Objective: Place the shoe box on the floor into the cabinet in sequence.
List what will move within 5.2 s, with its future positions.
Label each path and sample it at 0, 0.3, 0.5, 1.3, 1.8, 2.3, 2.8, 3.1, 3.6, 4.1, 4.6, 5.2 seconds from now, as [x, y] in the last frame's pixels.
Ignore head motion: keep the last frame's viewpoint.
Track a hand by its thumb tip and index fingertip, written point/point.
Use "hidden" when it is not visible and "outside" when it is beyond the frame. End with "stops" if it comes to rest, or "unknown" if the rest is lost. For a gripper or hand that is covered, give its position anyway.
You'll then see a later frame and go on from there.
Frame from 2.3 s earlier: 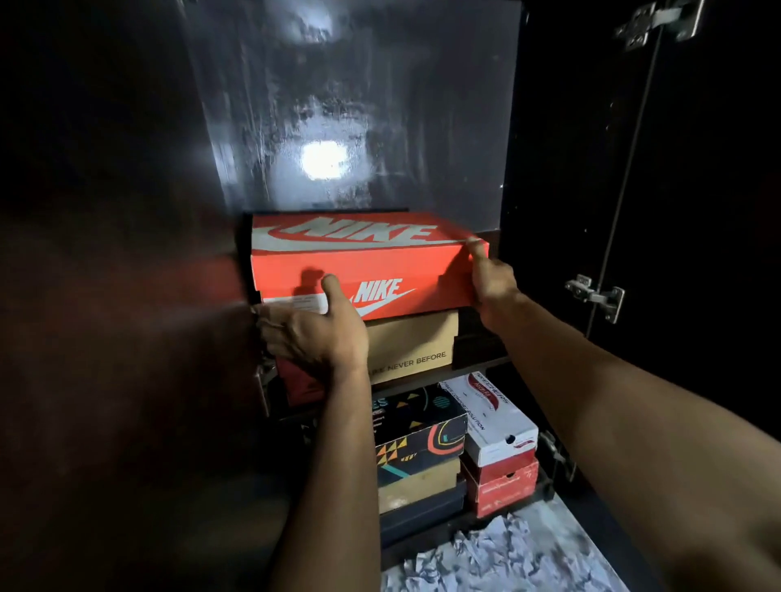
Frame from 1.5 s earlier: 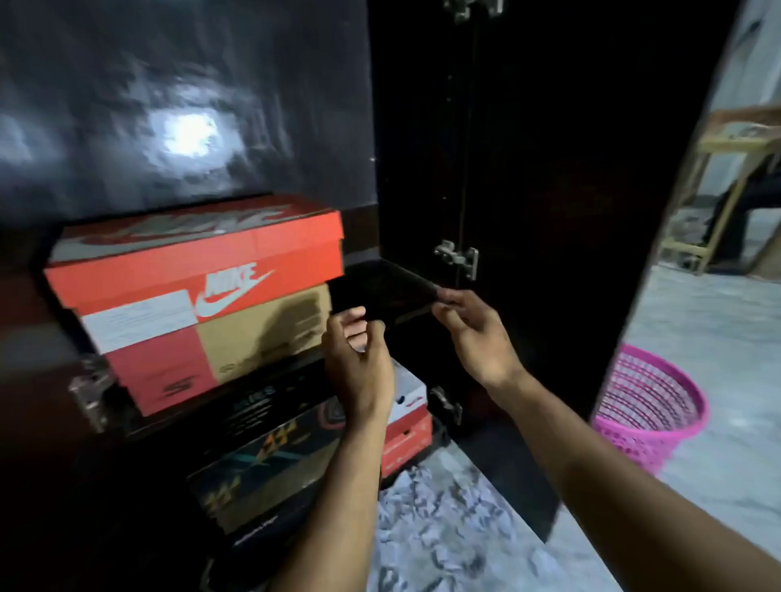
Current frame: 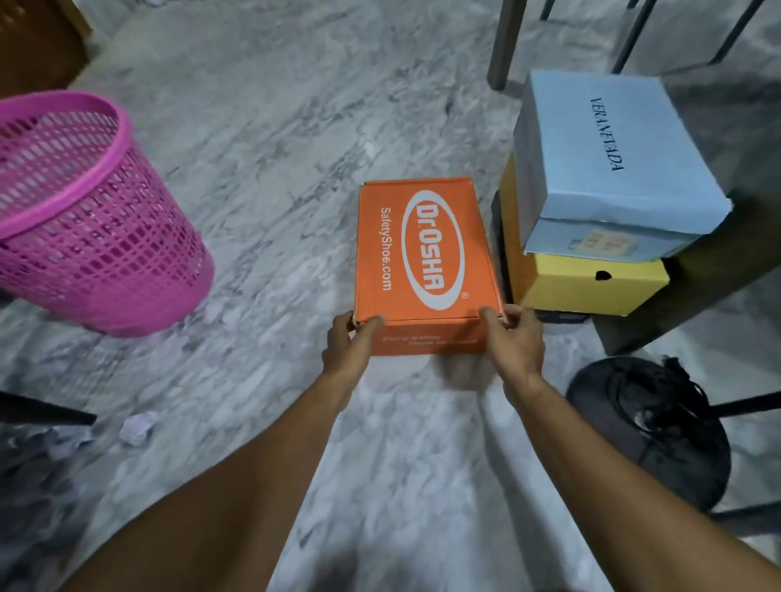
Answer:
orange Dr.OSHA shoe box: [425, 262] [386, 288] [357, 309] outside hidden hidden hidden hidden hidden hidden hidden hidden
left hand: [381, 309]/[368, 311] [315, 316]/[307, 329] [278, 343]/[271, 347] outside unknown
right hand: [483, 304]/[499, 309] [456, 321]/[469, 338] [427, 321]/[448, 338] [100, 349]/[139, 264] outside unknown

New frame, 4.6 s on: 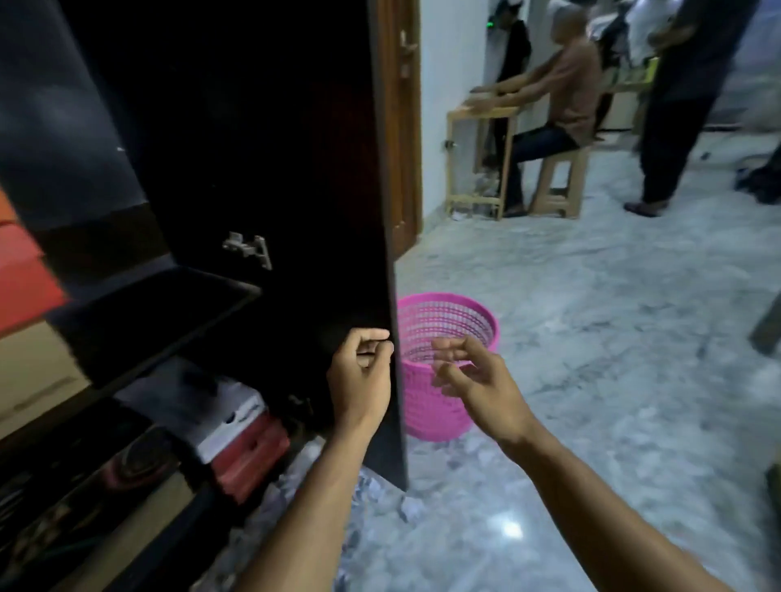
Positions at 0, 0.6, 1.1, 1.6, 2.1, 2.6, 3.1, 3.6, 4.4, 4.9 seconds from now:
light blue Veranevada shoe box: outside outside outside outside [638, 466] [456, 515] [267, 403] [188, 308] [155, 278] [141, 283]
left hand: [385, 345]/[389, 341] [729, 473]/[733, 481] outside [738, 454]/[725, 449] [580, 434]/[570, 435] [387, 436]/[390, 423] [123, 354]/[158, 363] [129, 342]/[130, 356] [121, 303]/[127, 317] [259, 352]/[256, 354]
right hand: [439, 367]/[435, 355] outside outside outside [738, 435]/[721, 435] [496, 445]/[486, 421] [318, 451]/[324, 424] [230, 284]/[252, 307] [134, 344]/[115, 351] [319, 356]/[314, 355]

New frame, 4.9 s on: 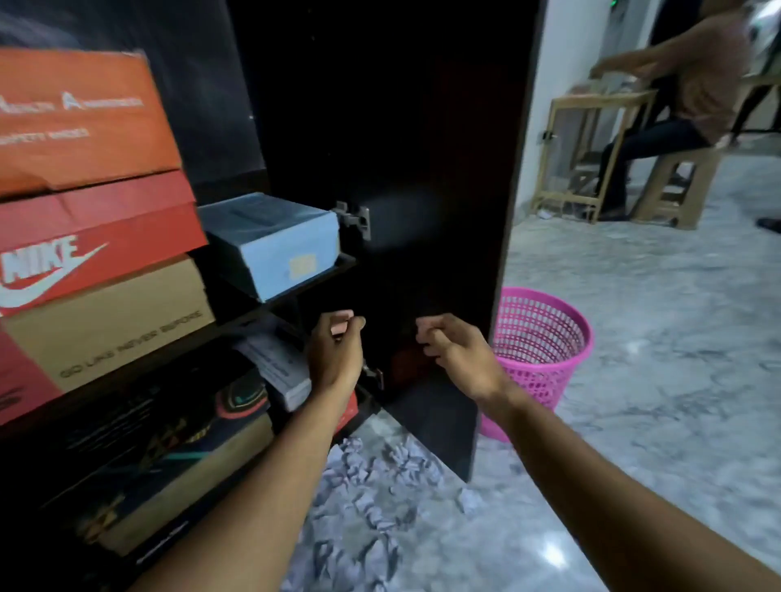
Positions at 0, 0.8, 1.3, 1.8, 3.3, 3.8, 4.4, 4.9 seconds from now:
yellow Lace Lynelle shoe box: outside outside outside outside [381, 343] [306, 222] [275, 191] [268, 197]
left hand: [361, 316]/[356, 317] outside outside outside [296, 303]/[314, 302] [246, 207]/[233, 231] [242, 231]/[223, 216] [311, 267]/[304, 256]
right hand: [420, 328]/[413, 326] outside outside outside [466, 414]/[463, 348] [350, 215]/[358, 237] [265, 236]/[266, 229] [341, 283]/[339, 268]

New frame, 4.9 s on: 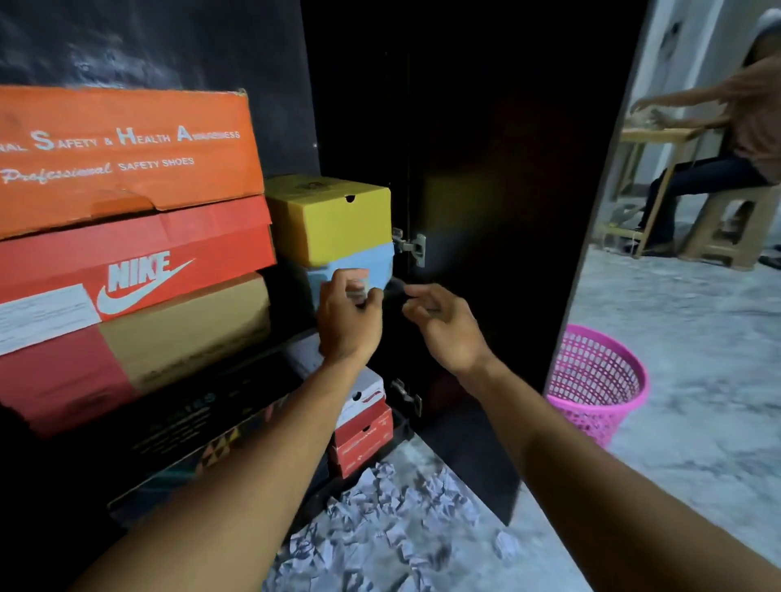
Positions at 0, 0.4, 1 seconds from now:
left hand: [376, 292]/[369, 280] [569, 413]/[573, 397] outside
right hand: [406, 310]/[403, 295] [645, 451]/[637, 442] outside

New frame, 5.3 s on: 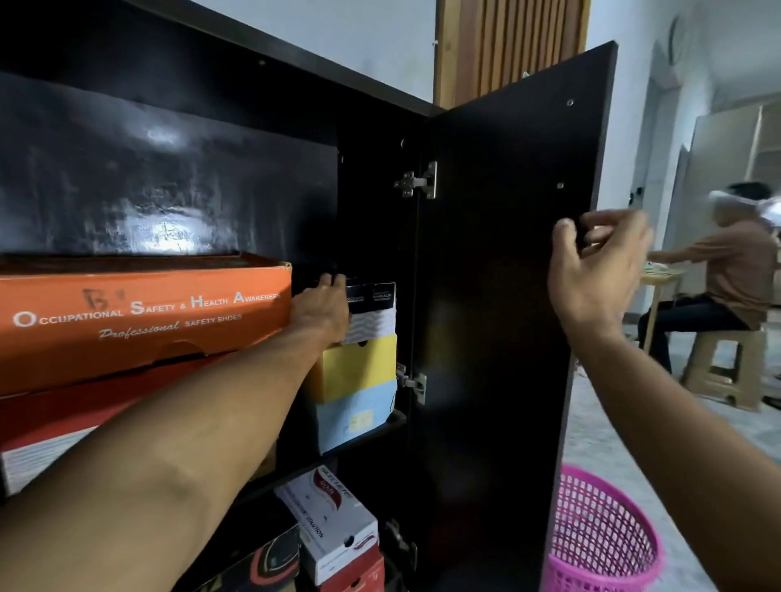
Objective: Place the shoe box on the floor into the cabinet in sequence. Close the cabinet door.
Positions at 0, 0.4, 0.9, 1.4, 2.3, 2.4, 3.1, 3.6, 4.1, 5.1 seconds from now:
dark right cabinet door: [506, 342] [502, 337] [456, 337] [402, 363] [399, 339] [400, 341] [384, 329] [365, 331] [359, 328] [351, 565]
dark left cabinet door: outside outside outside outside outside outside [153, 330] [123, 305] [104, 290] outside
left hand: [346, 313]/[338, 281] [345, 318]/[333, 278] [351, 310]/[331, 264] [374, 194]/[359, 176] unknown
right hand: [569, 219]/[585, 223] [565, 135]/[572, 149] [469, 133]/[494, 118] [414, 114]/[404, 132] [392, 135]/[389, 133] [395, 129]/[391, 136] [366, 122]/[358, 158] [319, 129]/[318, 154] [300, 139]/[300, 162] [324, 410]/[328, 390]

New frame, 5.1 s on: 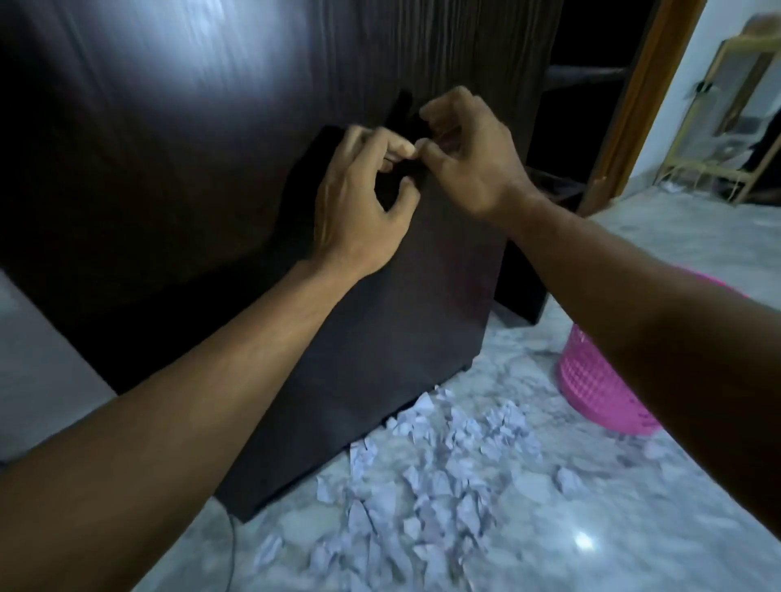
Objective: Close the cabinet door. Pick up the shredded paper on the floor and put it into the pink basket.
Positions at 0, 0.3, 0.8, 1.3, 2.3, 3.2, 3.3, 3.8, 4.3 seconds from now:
pile of shredded white paper: [421, 488] [421, 488] [421, 488] [414, 504] [439, 515] [451, 535] [448, 533] [450, 541] [446, 541]
left hand: [407, 185]/[407, 163] [425, 356]/[432, 346] [366, 500]/[339, 487] [346, 511]/[300, 503] [407, 476]/[382, 453] [424, 478]/[407, 457] [411, 482]/[390, 460] [423, 488]/[402, 461] [361, 583]/[311, 572]
right hand: [426, 144]/[428, 121] [470, 332]/[465, 318] [490, 413]/[510, 396] [450, 409]/[466, 382] [429, 428]/[430, 405] [449, 449]/[443, 443] [471, 426]/[468, 416] [466, 461]/[458, 439] [546, 483]/[552, 453]

